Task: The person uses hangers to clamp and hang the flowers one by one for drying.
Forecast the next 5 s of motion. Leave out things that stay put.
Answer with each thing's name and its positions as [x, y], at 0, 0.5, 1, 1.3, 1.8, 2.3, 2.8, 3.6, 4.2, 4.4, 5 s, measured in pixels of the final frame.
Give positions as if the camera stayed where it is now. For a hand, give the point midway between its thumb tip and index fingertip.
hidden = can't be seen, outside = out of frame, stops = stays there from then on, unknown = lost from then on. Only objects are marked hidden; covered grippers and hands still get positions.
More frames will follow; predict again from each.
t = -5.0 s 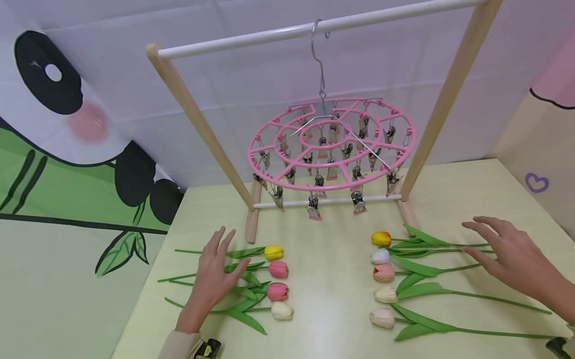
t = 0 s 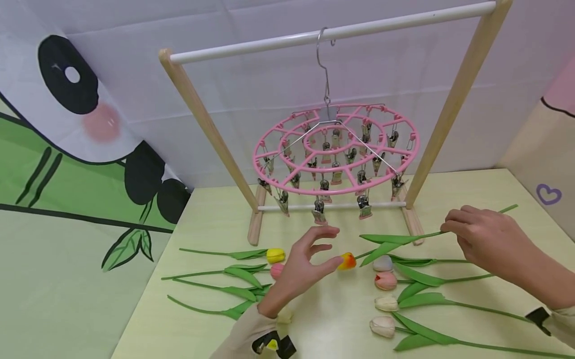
orange-yellow tulip: [416, 238] [413, 242] [406, 241] [403, 242] [398, 245] [395, 245] [391, 247] [387, 247] [384, 244] [379, 244] [363, 237]
left hand: [331, 243] [345, 239] [360, 242] [366, 242] [377, 244] [384, 243] [385, 238] [383, 237] [375, 241] [372, 241] [354, 234]
right hand: [442, 230] [435, 229] [423, 228] [417, 229] [406, 232] [401, 234] [395, 241] [384, 245] [391, 242] [391, 236] [388, 224]

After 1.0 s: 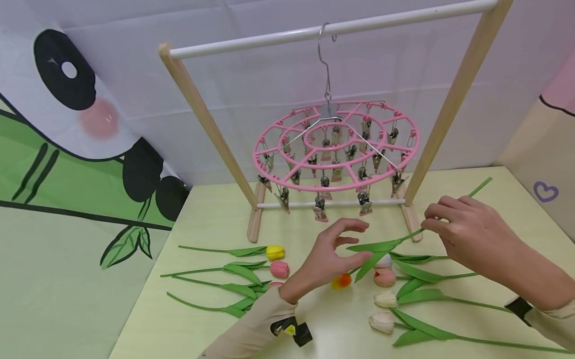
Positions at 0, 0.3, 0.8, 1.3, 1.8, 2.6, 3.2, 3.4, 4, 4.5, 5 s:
orange-yellow tulip: [406, 237] [403, 239] [399, 242] [395, 242] [391, 243] [387, 243] [384, 241] [380, 241] [364, 233] [351, 228] [342, 222]
left hand: [360, 239] [366, 239] [378, 241] [384, 240] [385, 235] [383, 234] [376, 238] [372, 238] [355, 231] [343, 223] [332, 216]
right hand: [424, 224] [417, 225] [407, 229] [402, 231] [396, 238] [386, 242] [393, 238] [392, 232] [390, 221] [382, 214] [359, 208]

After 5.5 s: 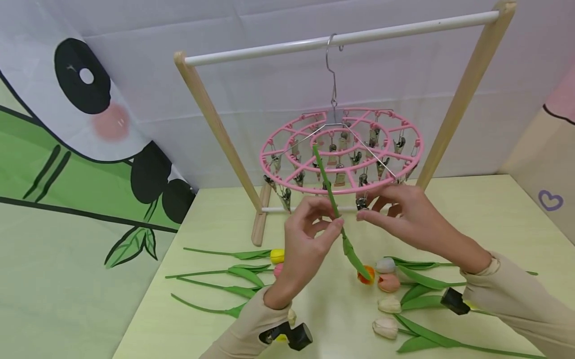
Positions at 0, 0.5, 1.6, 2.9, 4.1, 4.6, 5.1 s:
orange-yellow tulip: [340, 221] [336, 221] [327, 228] [324, 228] [326, 227] [323, 225] [306, 221]
left hand: [330, 213] [325, 211] [313, 217] [308, 214] [313, 214] [311, 212] [295, 210]
right hand: [350, 210] [349, 208] [354, 220] [354, 228] [343, 229] [338, 227] [346, 231]

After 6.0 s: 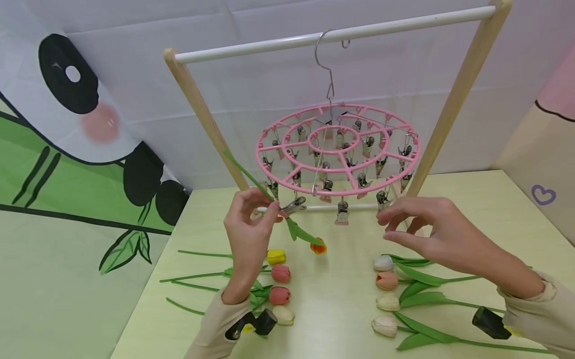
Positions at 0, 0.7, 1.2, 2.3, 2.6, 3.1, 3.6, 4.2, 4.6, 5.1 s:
left hand: [265, 198] [249, 199] [287, 208] [316, 208] [316, 206] [317, 208] stops
right hand: [372, 229] [400, 223] [416, 221] [447, 238] [456, 247] [467, 262] [468, 268] [466, 269] [468, 269] [475, 261]

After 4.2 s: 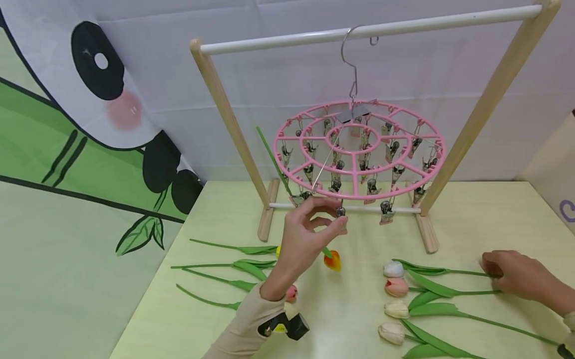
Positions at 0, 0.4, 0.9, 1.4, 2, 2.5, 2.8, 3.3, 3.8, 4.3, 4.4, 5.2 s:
white-blue tulip: [447, 271] [447, 271] [452, 261] [451, 258] [449, 250] [449, 247] [447, 249] [441, 248] [441, 248] [439, 249] [438, 250] [431, 250]
right hand: [483, 278] [485, 278] [494, 271] [492, 267] [495, 254] [497, 245] [495, 242] [489, 235] [488, 227] [486, 227] [486, 227] [470, 225]

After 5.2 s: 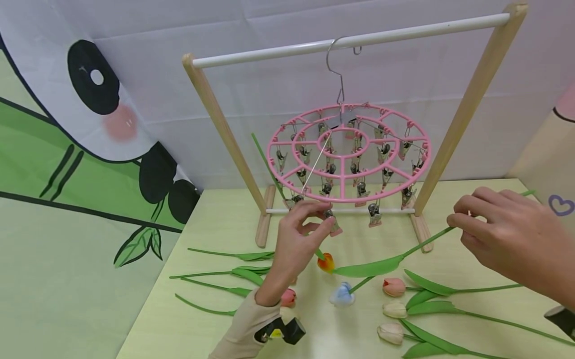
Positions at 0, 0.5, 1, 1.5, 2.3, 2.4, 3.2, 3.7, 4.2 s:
white-blue tulip: [412, 250] [408, 250] [403, 252] [397, 251] [396, 249] [395, 249] [390, 250] [384, 250] [377, 247]
left hand: [325, 214] [324, 214] [324, 213] [324, 213] [323, 215] [326, 216] [352, 229] [366, 234] [370, 236]
right hand: [452, 225] [442, 227] [431, 227] [414, 224] [406, 221] [406, 221] [396, 222] [387, 227] [374, 227]

